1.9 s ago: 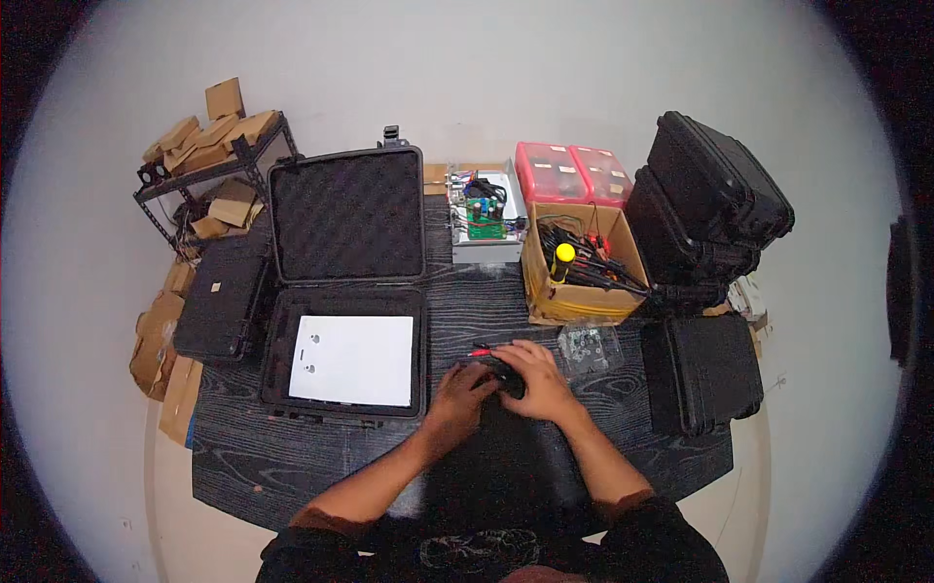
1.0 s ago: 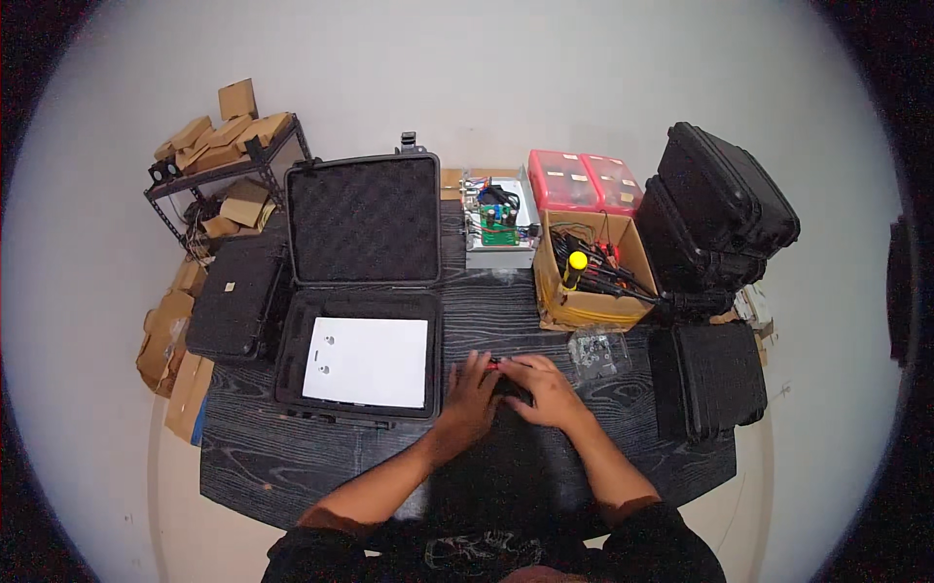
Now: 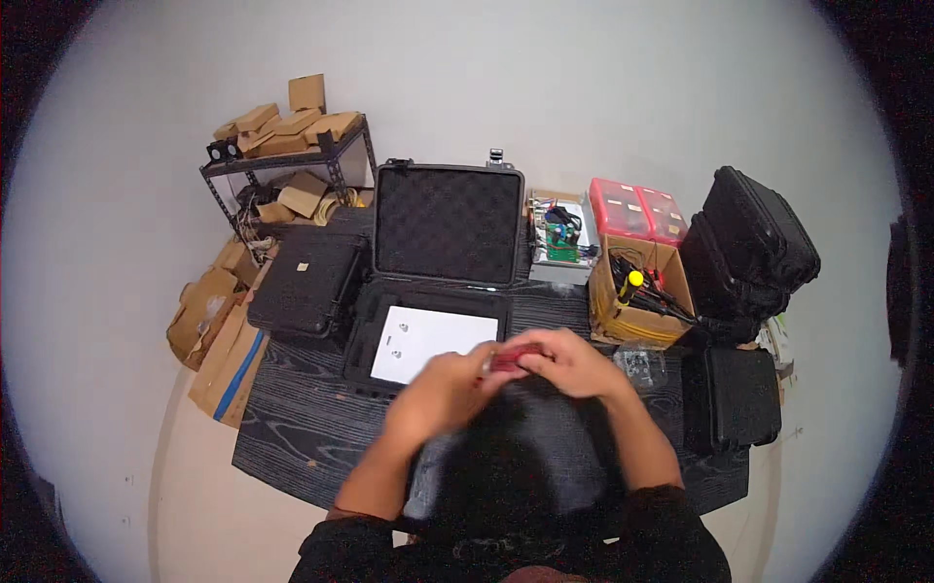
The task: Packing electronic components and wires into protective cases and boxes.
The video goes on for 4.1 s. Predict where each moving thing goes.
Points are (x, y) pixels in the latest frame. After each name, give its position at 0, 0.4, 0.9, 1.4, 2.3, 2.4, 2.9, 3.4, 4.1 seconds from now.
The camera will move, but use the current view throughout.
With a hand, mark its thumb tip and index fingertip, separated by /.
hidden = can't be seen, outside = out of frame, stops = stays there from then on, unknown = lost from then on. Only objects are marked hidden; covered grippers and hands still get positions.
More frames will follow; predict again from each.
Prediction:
coiled red and black wire bundle: (511, 357) (353, 329) (354, 339) (356, 340) (360, 343) (360, 343) (360, 345) (361, 344) (360, 355)
left hand: (503, 382)/(502, 346) (352, 337)/(341, 335) (358, 354)/(338, 355) (360, 364)/(343, 352) (366, 369)/(347, 356) (365, 369)/(346, 356) (363, 361)/(349, 353) (359, 349)/(353, 346) (444, 333)/(432, 334)
right hand: (519, 361)/(504, 354) (361, 332)/(356, 332) (360, 342)/(348, 334) (366, 339)/(359, 333) (368, 336)/(363, 334) (369, 338)/(364, 336) (370, 338)/(366, 336) (372, 342)/(369, 341) (472, 255)/(472, 240)

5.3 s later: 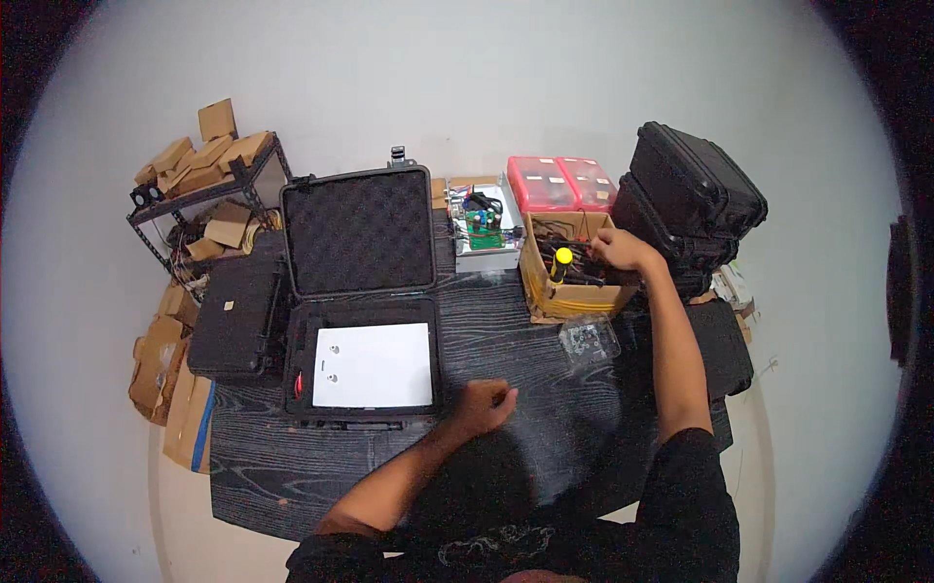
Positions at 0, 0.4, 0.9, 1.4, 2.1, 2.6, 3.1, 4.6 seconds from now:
black cable with alligator clips: hidden hidden hidden hidden hidden (562, 244) (573, 231) (509, 206)
left hand: (515, 392)/(502, 398) (515, 391)/(502, 399) (519, 392)/(504, 400) (516, 392)/(503, 399) (519, 396)/(506, 401) (518, 394)/(504, 401) (518, 395)/(503, 401) (510, 380)/(496, 341)
right hand: (593, 242)/(599, 247) (582, 241)/(588, 243) (588, 203)/(583, 200) (588, 223)/(589, 215) (552, 237)/(562, 229) (552, 244)/(555, 247) (579, 217)/(579, 219) (525, 165)/(511, 154)

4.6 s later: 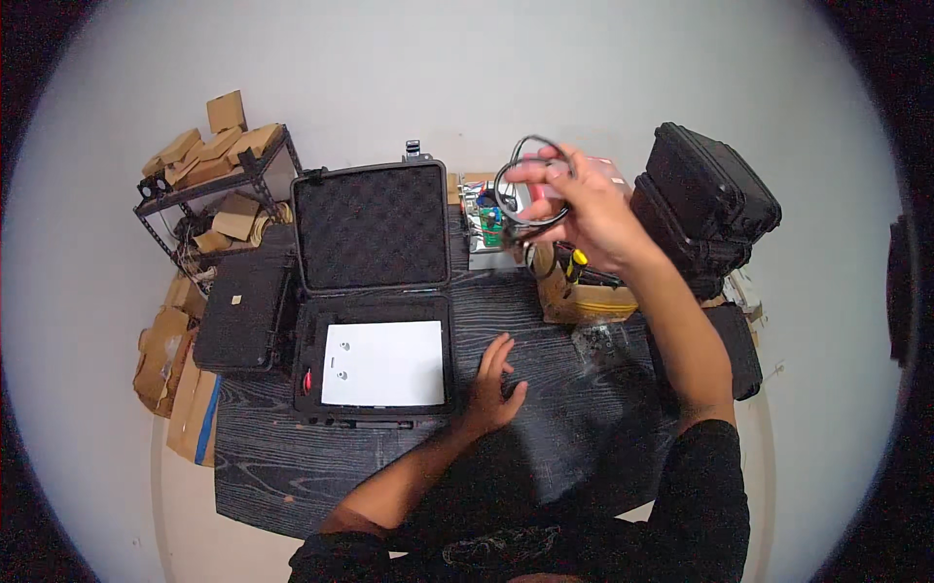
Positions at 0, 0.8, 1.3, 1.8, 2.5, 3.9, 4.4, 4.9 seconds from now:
black cable with alligator clips: (531, 204) (486, 260) (488, 280) (485, 312) (489, 322) (491, 325) stops
left hand: (523, 381)/(511, 341) (525, 385)/(525, 355) (527, 387)/(529, 370) (521, 384)/(520, 364) (519, 386)/(522, 367) (501, 392)/(511, 369) (500, 395)/(514, 377) (502, 385)/(504, 367)
right hand: (549, 163)/(535, 151) (488, 228)/(496, 208) (493, 256)/(488, 259) (491, 298)/(489, 307) (488, 254)/(475, 265) (518, 383)/(511, 355) (516, 386)/(513, 365) (515, 385)/(523, 374)

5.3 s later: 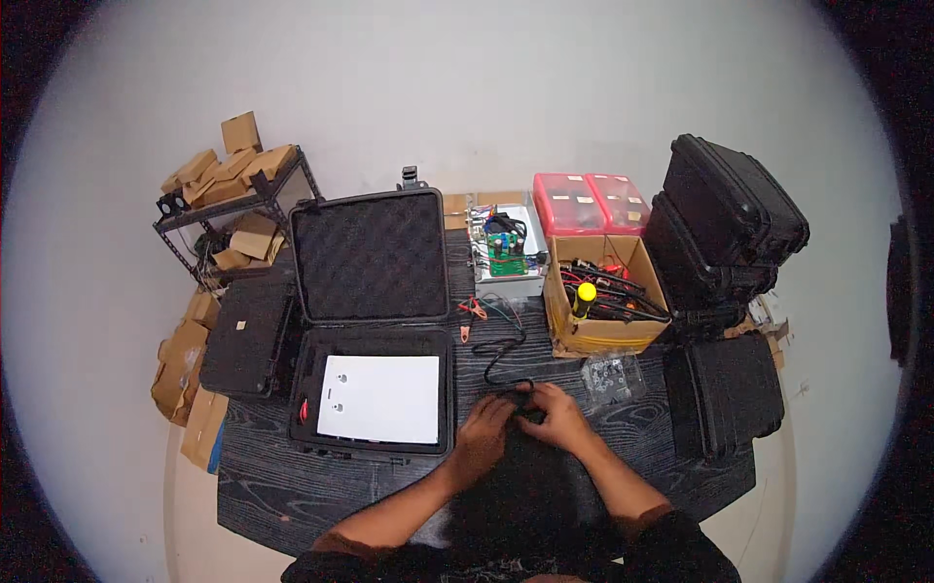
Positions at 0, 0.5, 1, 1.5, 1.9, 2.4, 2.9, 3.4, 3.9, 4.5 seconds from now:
black cable with alligator clips: (501, 361) (505, 365) (505, 367) (512, 373) (514, 376) (515, 378) (512, 381) (516, 380) stops
left hand: (502, 422)/(512, 402) (508, 430)/(518, 400) (521, 445)/(516, 403) (524, 446)/(518, 402) (525, 446)/(514, 402) (521, 447)/(514, 406) (522, 446)/(516, 400) (510, 436)/(505, 407) (506, 435)/(512, 406) (515, 444)/(517, 408)
right hand: (521, 421)/(530, 410) (526, 415)/(533, 389) (537, 411)/(538, 381) (538, 404)/(536, 377) (542, 400)/(536, 380) (532, 412)/(533, 392) (529, 417)/(529, 404) (530, 413)/(536, 404) (529, 412)/(532, 399) (531, 401)/(536, 379)

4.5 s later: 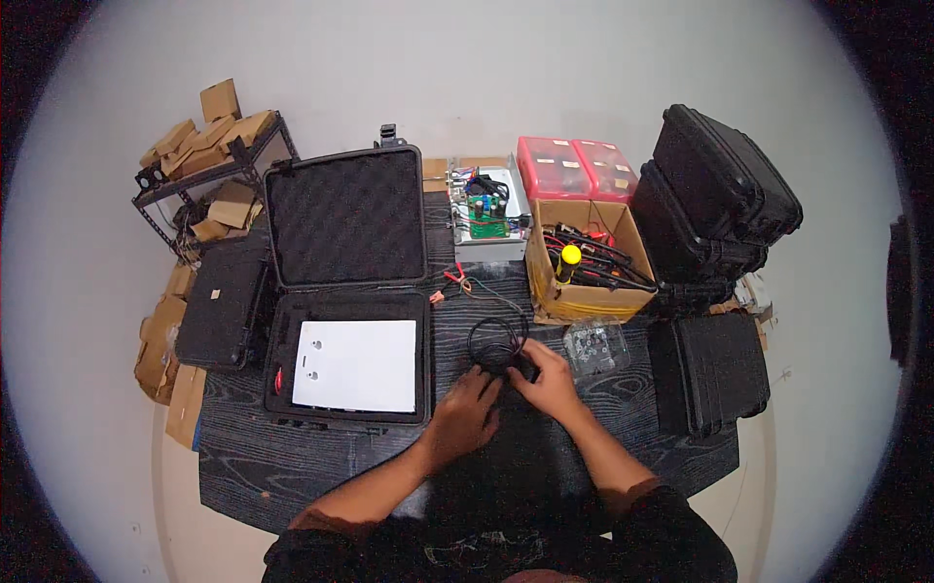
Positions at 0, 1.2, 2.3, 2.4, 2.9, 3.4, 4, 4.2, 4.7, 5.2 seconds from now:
black cable with alligator clips: (499, 343) (494, 347) (499, 343) (497, 342) (486, 348) (482, 351) (490, 355) (493, 359) (503, 360) (503, 364)
left hand: (495, 414)/(497, 377) (497, 412)/(495, 369) (504, 417)/(494, 370) (503, 417)/(494, 369) (503, 417)/(495, 368) (496, 415)/(488, 370) (478, 400)/(478, 364) (469, 401)/(491, 374) (476, 399)/(500, 377) (483, 400)/(507, 383)
right hand: (511, 370)/(516, 348) (510, 389)/(518, 368) (510, 381)/(515, 365) (511, 381)/(516, 364) (508, 385)/(512, 364) (507, 384)/(514, 359) (506, 383)/(512, 355) (508, 383)/(512, 359) (513, 383)/(510, 361) (514, 389)/(505, 355)

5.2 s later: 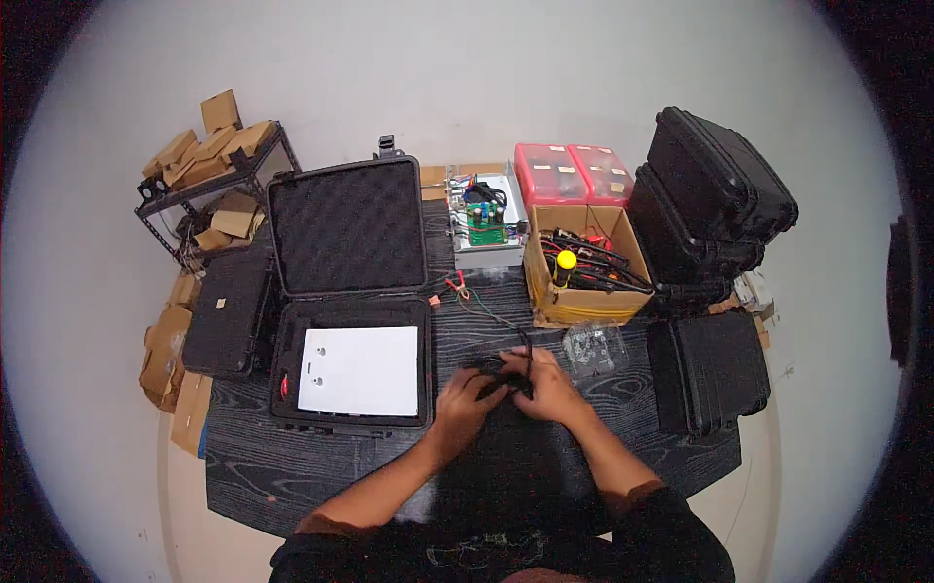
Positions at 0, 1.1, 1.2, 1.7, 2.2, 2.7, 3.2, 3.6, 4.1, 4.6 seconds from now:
left hand: (486, 404)/(509, 386) (485, 404)/(497, 386) (483, 403)/(497, 383) (481, 405)/(495, 383) (498, 412)/(498, 379) (494, 408)/(496, 383) (491, 406)/(496, 381) (490, 398)/(489, 370) stops
right hand: (516, 393)/(506, 359) (511, 377)/(512, 354) (511, 376)/(513, 357) (508, 386)/(521, 370) (511, 392)/(518, 377) (516, 391)/(524, 379) (512, 398)/(514, 375) (517, 391)/(511, 362) (512, 392)/(508, 372) (515, 387)/(511, 372)

